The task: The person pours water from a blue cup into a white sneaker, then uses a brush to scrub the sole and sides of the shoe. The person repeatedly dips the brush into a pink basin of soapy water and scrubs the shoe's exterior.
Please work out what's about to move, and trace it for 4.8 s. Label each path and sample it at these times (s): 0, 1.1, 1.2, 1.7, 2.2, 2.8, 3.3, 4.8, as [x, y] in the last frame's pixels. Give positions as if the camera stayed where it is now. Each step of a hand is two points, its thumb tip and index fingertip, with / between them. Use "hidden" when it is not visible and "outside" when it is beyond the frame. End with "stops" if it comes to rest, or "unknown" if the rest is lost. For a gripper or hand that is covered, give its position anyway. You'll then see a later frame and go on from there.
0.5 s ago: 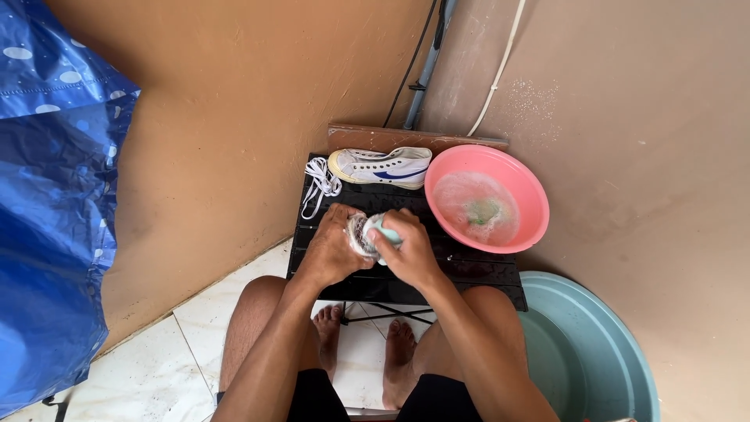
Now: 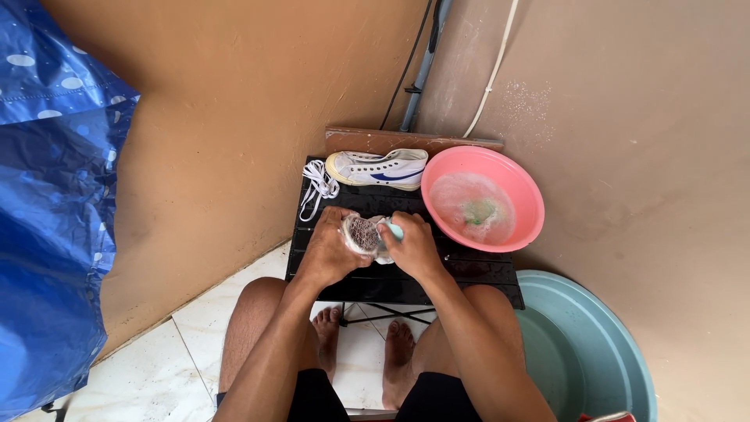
mint green scrub brush: [391, 231] [389, 227] [394, 222] [391, 220] [387, 232] [388, 231] [390, 225] [367, 241]
right hand: [380, 225]/[395, 237] [374, 224]/[389, 240] [381, 217]/[395, 226] [377, 216]/[393, 226] [373, 232]/[389, 242] [377, 231]/[393, 235] [379, 228]/[394, 231] [355, 248]/[371, 246]

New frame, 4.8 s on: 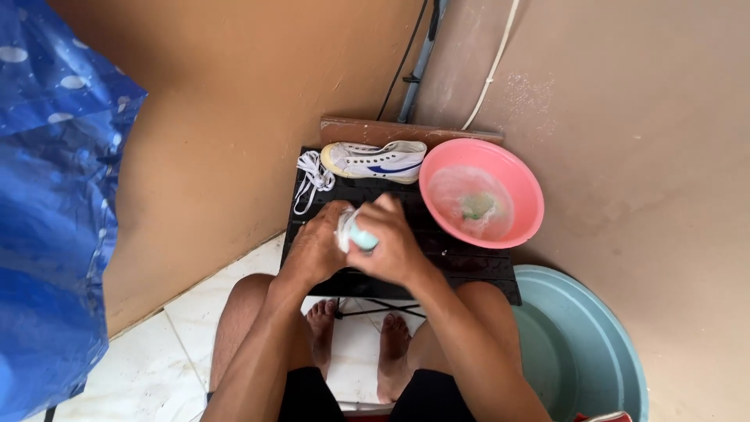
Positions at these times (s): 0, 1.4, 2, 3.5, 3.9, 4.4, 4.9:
mint green scrub brush: [362, 238] [379, 227] [387, 222] [387, 232] [393, 229] [384, 233] [392, 225]
right hand: [350, 245]/[367, 242] [363, 234]/[377, 233] [376, 218]/[390, 230] [378, 228]/[390, 237] [381, 226]/[394, 234] [372, 229]/[384, 239] [380, 218]/[396, 232]

